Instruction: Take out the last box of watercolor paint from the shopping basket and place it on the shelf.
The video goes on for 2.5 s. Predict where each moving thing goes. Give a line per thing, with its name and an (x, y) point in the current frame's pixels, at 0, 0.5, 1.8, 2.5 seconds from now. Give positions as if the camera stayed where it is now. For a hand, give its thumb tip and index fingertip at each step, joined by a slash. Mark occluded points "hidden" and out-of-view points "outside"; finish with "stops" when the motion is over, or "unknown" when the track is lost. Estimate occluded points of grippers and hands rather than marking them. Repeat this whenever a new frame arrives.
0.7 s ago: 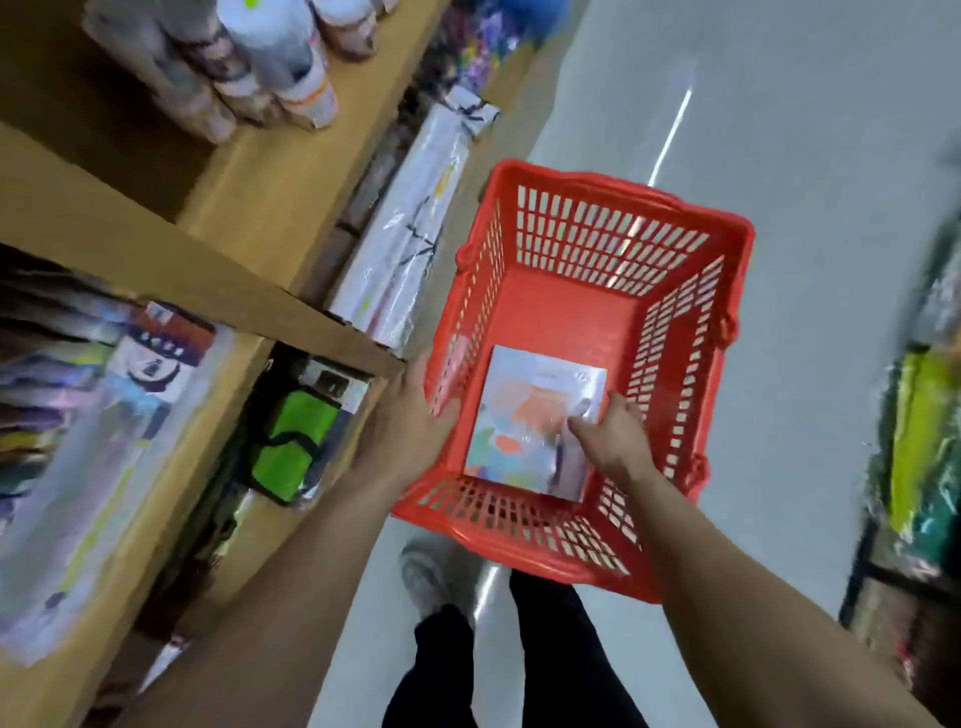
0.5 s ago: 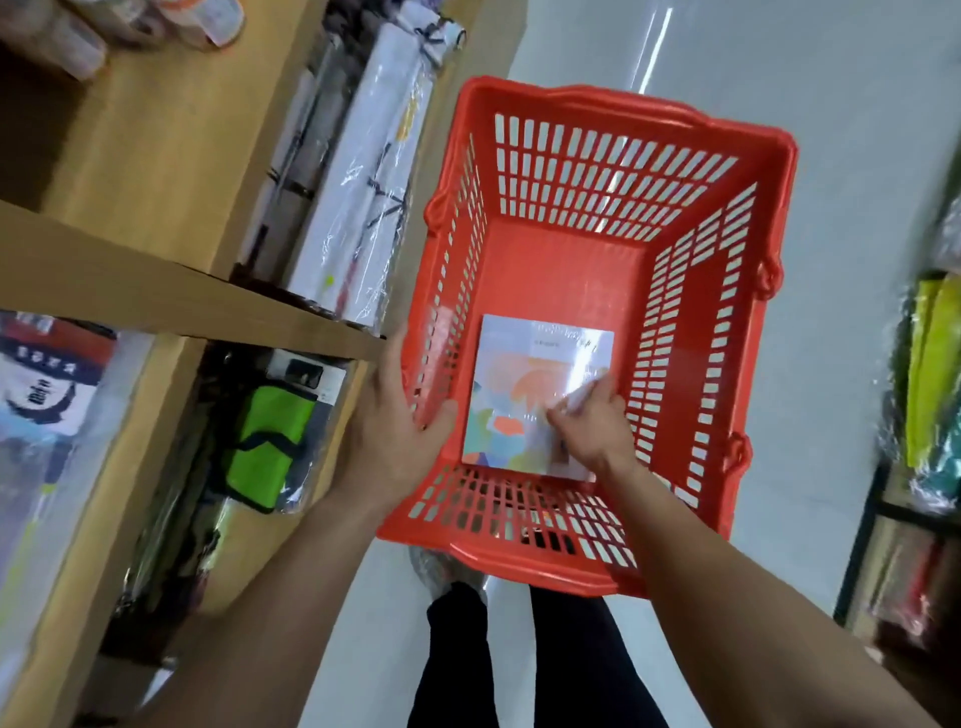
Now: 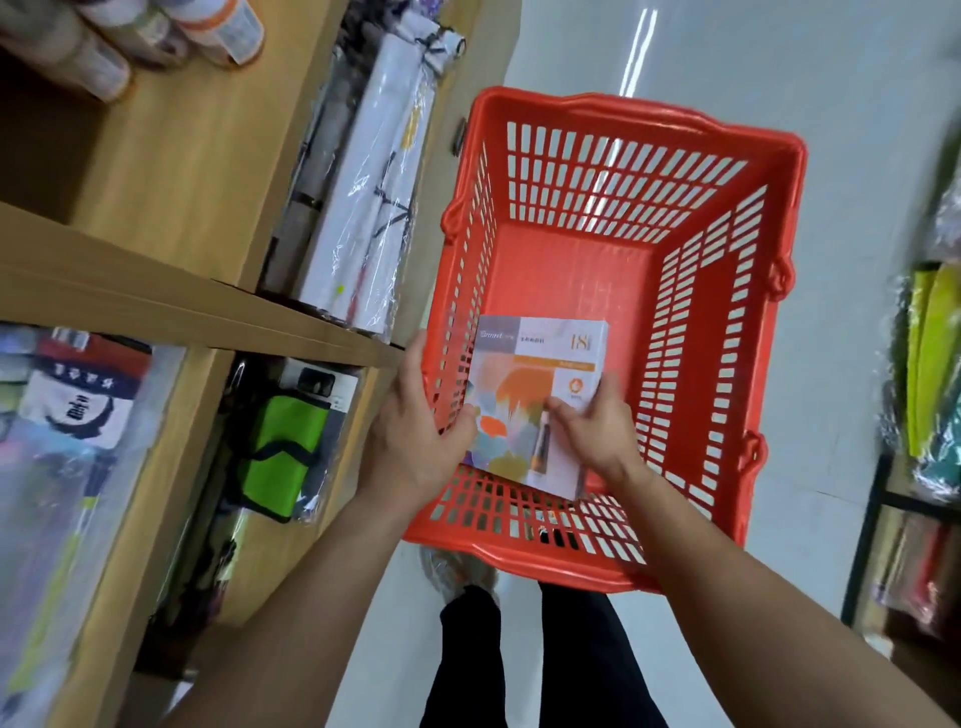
colorful watercolor paint box: (533, 404) (635, 405) hidden hidden
left hand: (468, 408)/(417, 332) (460, 445)/(397, 372) unknown
right hand: (555, 402)/(583, 383) (666, 388)/(687, 330) unknown

